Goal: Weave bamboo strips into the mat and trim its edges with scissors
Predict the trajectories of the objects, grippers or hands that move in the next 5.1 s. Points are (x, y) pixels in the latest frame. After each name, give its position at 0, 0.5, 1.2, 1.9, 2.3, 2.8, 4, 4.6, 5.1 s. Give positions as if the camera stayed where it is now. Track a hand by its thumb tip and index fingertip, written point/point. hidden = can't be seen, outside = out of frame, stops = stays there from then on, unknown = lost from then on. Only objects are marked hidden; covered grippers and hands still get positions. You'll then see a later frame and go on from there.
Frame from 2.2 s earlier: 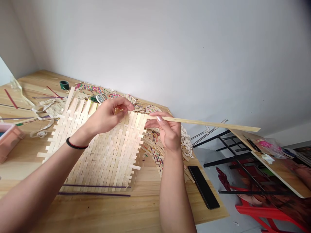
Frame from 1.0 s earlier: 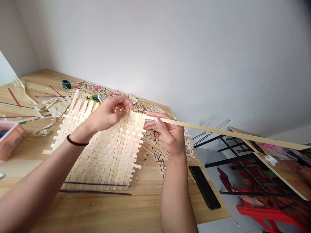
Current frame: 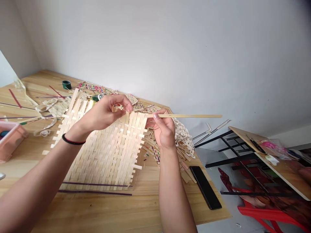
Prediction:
long bamboo strip: (179, 116) (180, 117) (183, 118) (186, 119) (186, 119) (186, 119) hidden (187, 122) (187, 123)
right hand: (153, 114)/(154, 116) (150, 116)/(150, 118) (149, 114)/(143, 115) (149, 114)/(143, 115) (155, 112)/(144, 113) (157, 111)/(144, 111) unknown

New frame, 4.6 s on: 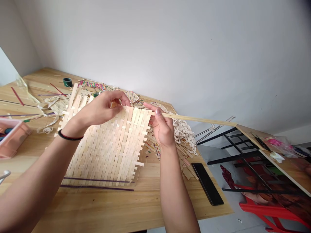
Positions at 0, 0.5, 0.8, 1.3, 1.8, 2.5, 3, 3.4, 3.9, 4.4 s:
woven bamboo mat: (104, 145) (104, 145) (103, 145) (103, 144) (103, 145) (109, 141) (113, 143) stops
long bamboo strip: (190, 118) (191, 119) (190, 120) (184, 116) (186, 120) (185, 118) (187, 117) (191, 119) (189, 118) (194, 119)
left hand: (122, 109)/(127, 108) (123, 109)/(128, 109) (123, 109)/(128, 109) (121, 109)/(128, 109) (122, 109)/(128, 109) (127, 107)/(130, 107) (126, 108)/(131, 105) (125, 104)/(130, 105) (128, 104)/(131, 105) (126, 106)/(131, 104)
right hand: (156, 109)/(142, 104) (156, 109)/(141, 103) (155, 110)/(142, 103) (164, 106)/(147, 100) (162, 107)/(144, 99) (175, 104)/(147, 99) (176, 102)/(144, 99) (179, 103)/(147, 98) (176, 103)/(144, 100) (177, 103)/(145, 99)

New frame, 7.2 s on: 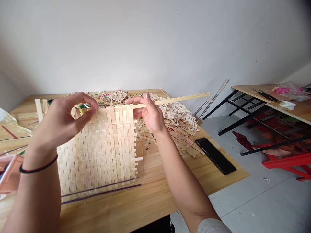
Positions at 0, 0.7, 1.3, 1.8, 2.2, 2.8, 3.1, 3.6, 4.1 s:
right hand: (148, 90)/(124, 101) (148, 90)/(124, 102) (145, 90)/(123, 102) (144, 91)/(123, 101) (144, 92)/(120, 103) (140, 93)/(118, 101) (139, 95)/(117, 102) stops

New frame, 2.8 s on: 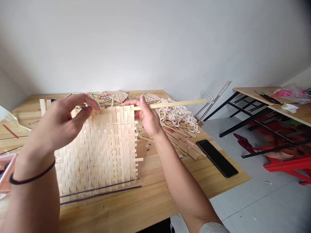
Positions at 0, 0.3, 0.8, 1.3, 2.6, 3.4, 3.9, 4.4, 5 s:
left hand: (92, 109)/(98, 110) (92, 108)/(98, 110) (93, 108)/(98, 111) (92, 107)/(97, 108) (90, 107)/(96, 108) (83, 102)/(89, 104) (82, 103)/(90, 104) (90, 106)/(95, 107) (96, 105)/(98, 108)

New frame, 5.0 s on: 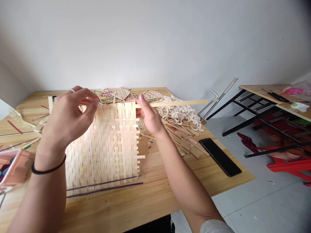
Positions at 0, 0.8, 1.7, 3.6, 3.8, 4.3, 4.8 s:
long bamboo strip: (169, 104) (171, 104) (168, 105) (166, 99) (165, 99) (164, 101) (162, 104)
left hand: (98, 101)/(100, 104) (89, 94)/(91, 100) (94, 96)/(95, 103) (95, 98)/(95, 107) (95, 98)/(96, 107) (97, 101)/(96, 107) (97, 102)/(96, 108)
right hand: (140, 92)/(121, 99) (141, 93)/(122, 97) (139, 93)/(121, 97) (138, 96)/(136, 105) (136, 96)/(137, 107) (134, 99)/(135, 104) (132, 103)/(139, 109)

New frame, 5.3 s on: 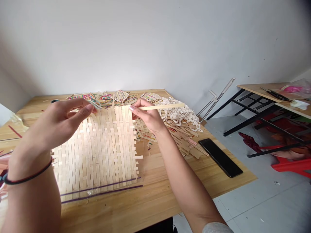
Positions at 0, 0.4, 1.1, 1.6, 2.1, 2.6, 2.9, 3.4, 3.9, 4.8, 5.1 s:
woven bamboo mat: (93, 150) (95, 151) (94, 152) (90, 153) (88, 153) stops
long bamboo strip: (158, 107) (159, 107) (161, 106) (164, 105) (163, 106) (163, 107) (163, 108) (161, 108) (160, 107) (157, 106) (157, 106)
left hand: (97, 109)/(95, 112) (92, 106)/(93, 109) (86, 104)/(86, 109) (80, 112)/(82, 111) (78, 113)/(81, 114) (79, 112)/(82, 114) (78, 114)/(80, 115) (79, 112)/(82, 113) (79, 108)/(81, 116) (76, 116)/(82, 115) (77, 115)/(82, 116)
right hand: (127, 107)/(136, 113) (129, 106)/(136, 113) (130, 106)/(136, 111) (135, 105)/(142, 112) (134, 105)/(142, 112) (134, 107)/(141, 113) (134, 108)/(141, 114) (135, 110)/(143, 114) (134, 108)/(141, 114) (128, 107)/(137, 112) (136, 104)/(141, 111)

